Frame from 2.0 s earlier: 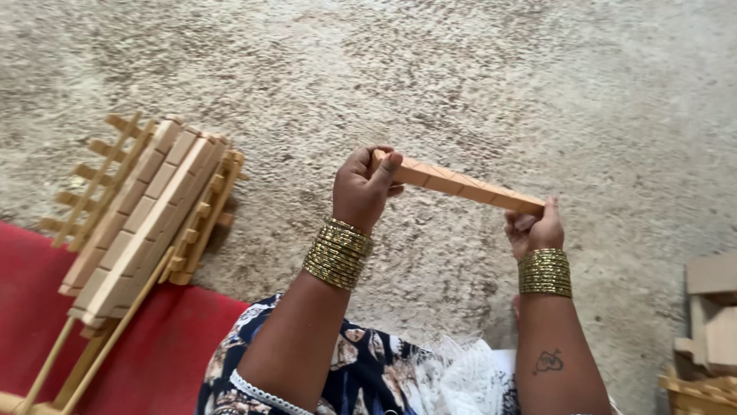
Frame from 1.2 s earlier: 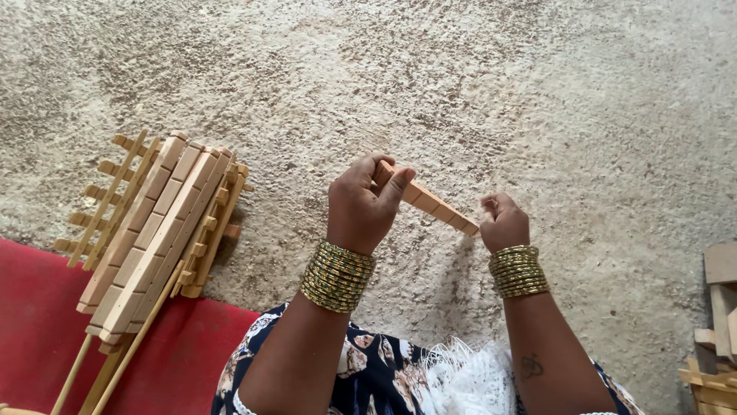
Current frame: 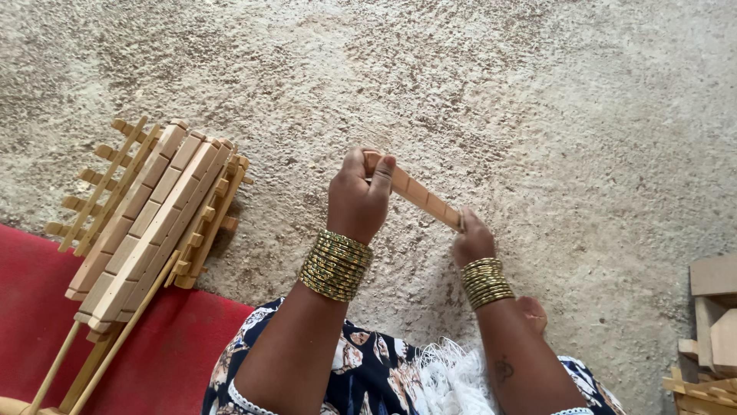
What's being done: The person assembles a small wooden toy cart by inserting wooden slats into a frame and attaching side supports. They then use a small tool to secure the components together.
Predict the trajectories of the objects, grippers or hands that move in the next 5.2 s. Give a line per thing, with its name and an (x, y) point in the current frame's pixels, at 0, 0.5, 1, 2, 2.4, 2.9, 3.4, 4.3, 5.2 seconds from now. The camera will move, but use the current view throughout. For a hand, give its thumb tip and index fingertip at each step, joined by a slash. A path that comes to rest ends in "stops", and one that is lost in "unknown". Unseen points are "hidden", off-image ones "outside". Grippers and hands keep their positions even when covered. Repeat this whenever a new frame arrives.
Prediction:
grooved wooden slat: (419, 195) (422, 193) (410, 195) (411, 197) (415, 201) (415, 198) (417, 198) (415, 209) (427, 211)
left hand: (390, 156)/(381, 169) (414, 171)/(413, 162) (372, 150)/(381, 156) (370, 155)/(371, 157) (376, 152)/(385, 154) (389, 161)/(395, 159) (394, 163)/(398, 168) (386, 153)/(379, 171) (408, 158)/(394, 173)
right hand: (467, 225)/(466, 208) (456, 220)/(448, 199) (454, 221)/(447, 203) (444, 220)/(439, 195) (461, 233)/(457, 221) (434, 216)/(433, 184) (457, 228)/(453, 199) (458, 250)/(467, 223) (467, 251)/(461, 236)

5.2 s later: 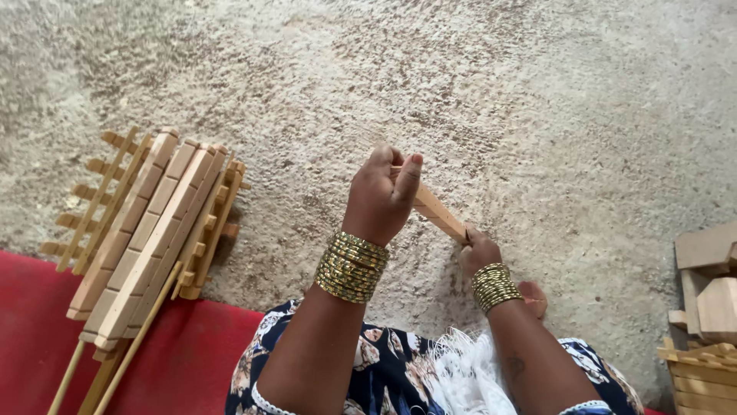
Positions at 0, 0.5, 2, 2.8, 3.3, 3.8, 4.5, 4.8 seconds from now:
grooved wooden slat: (431, 206) (413, 169) (448, 202) (448, 200) (453, 160) (407, 151) (386, 172) (386, 188)
left hand: (418, 157)/(402, 172) (421, 161)/(416, 168) (467, 200)/(462, 191) (472, 194)/(466, 199) (459, 176)/(463, 161) (393, 136)/(409, 126) (370, 165)/(386, 166) (371, 176)/(388, 179)
right hand: (468, 242)/(461, 227) (436, 206)/(429, 172) (512, 210)/(491, 181) (459, 172)/(442, 156) (513, 95)/(483, 109) (452, 158)/(439, 167) (493, 208)/(470, 205) (458, 204)/(442, 206)

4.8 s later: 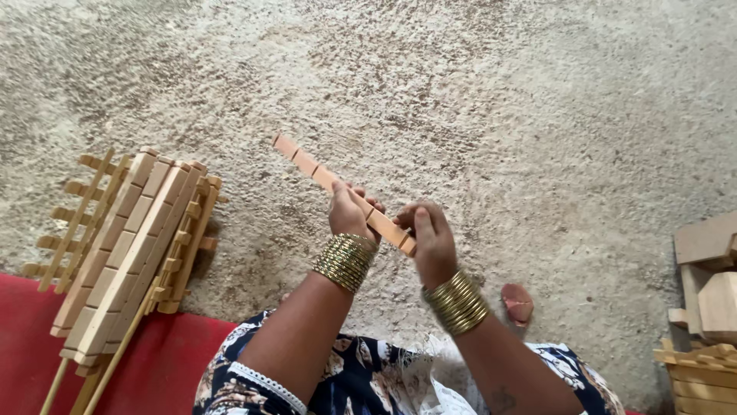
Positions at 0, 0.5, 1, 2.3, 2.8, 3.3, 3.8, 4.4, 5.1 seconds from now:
grooved wooden slat: (347, 196) (412, 188) (347, 162) (399, 198) (408, 201) (437, 227) (415, 220) (391, 203) (390, 208)
left hand: (332, 184)/(351, 186) (397, 202)/(419, 208) (340, 170)/(362, 174) (399, 201)/(409, 215) (393, 188)/(419, 195) (406, 210)/(432, 224) (420, 236)/(416, 235) (320, 197)/(336, 197) (333, 214)/(335, 201)
right hand: (418, 209)/(404, 212) (409, 215)/(392, 196) (383, 243)/(365, 229) (392, 242)/(374, 235) (419, 221)/(386, 206) (463, 214)/(441, 213) (425, 232)/(409, 209) (461, 189)/(444, 190) (448, 192)/(437, 198)

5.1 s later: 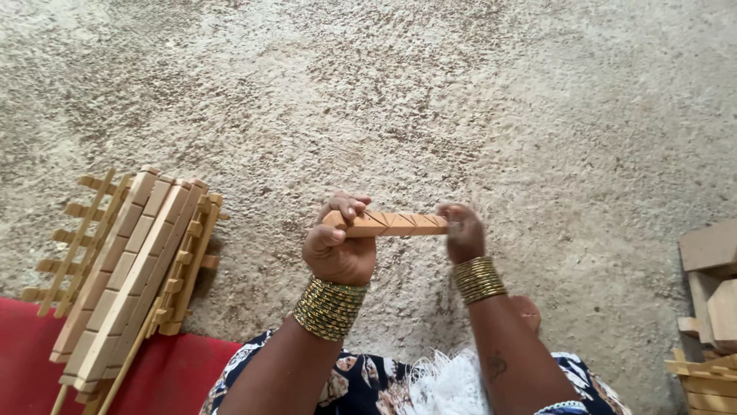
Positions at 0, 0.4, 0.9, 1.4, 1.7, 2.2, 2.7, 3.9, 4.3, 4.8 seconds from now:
grooved wooden slat: (394, 224) (412, 242) (399, 225) (435, 243) (417, 241) (415, 239) (316, 276) (97, 267) stops
small piece of sandpaper: hidden hidden hidden hidden hidden hidden hidden (102, 311) (107, 310) (180, 275)
left hand: (338, 234)/(339, 220) (384, 250)/(387, 243) (342, 187)/(344, 181) (370, 215)/(382, 191) (367, 221)/(382, 205) (379, 223)/(390, 208) (145, 317)/(164, 301) (33, 351)/(50, 346) (52, 349)/(46, 347) (63, 368)/(43, 369)
right hand: (451, 205)/(440, 211) (422, 232)/(404, 232) (458, 217)/(444, 227) (387, 246)/(377, 214) (404, 235)/(393, 229) (472, 222)/(454, 231) (484, 214)/(441, 230) (97, 289)/(103, 291) (98, 303)/(103, 297) (176, 271)/(181, 261)

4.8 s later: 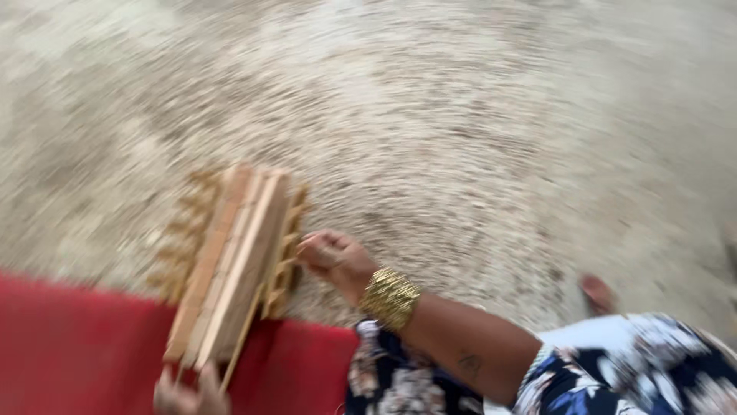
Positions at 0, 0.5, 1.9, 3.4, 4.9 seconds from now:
empty wooden toy cart: outside outside (734, 366) outside (483, 228)
small piece of sandpaper: (311, 254) (736, 306) hidden hidden (610, 197)
left hand: (190, 348)/(170, 350) (252, 308)/(232, 305) (686, 342)/(663, 323) outside (481, 233)/(483, 240)
right hand: (311, 249)/(308, 241) outside outside outside (596, 196)/(590, 192)

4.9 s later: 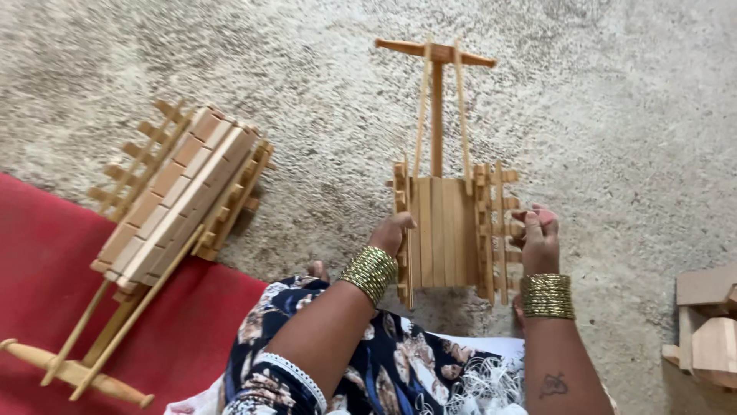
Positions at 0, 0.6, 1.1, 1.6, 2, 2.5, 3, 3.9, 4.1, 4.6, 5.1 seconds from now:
empty wooden toy cart: (442, 228) (432, 226) (429, 221) (426, 218) stops
small piece of sandpaper: (544, 216) (448, 219) (438, 219) (431, 208) (456, 204) hidden hidden hidden hidden hidden hidden
left hand: (410, 221)/(413, 229) (410, 203)/(409, 212) (413, 198)/(398, 202) (423, 198)/(385, 179) (423, 200)/(387, 183) (422, 199)/(383, 178) (424, 201)/(383, 182) (420, 202)/(384, 183) (421, 196)/(385, 182) stops
right hand: (531, 212)/(527, 207) (446, 215)/(444, 210) (435, 216)/(440, 205) (430, 213)/(428, 199) (424, 214)/(434, 199) (404, 206)/(410, 201) (404, 200)/(407, 191) (400, 229)/(402, 223) (403, 206)/(408, 200) (415, 228)/(415, 228) (416, 224)/(421, 217)

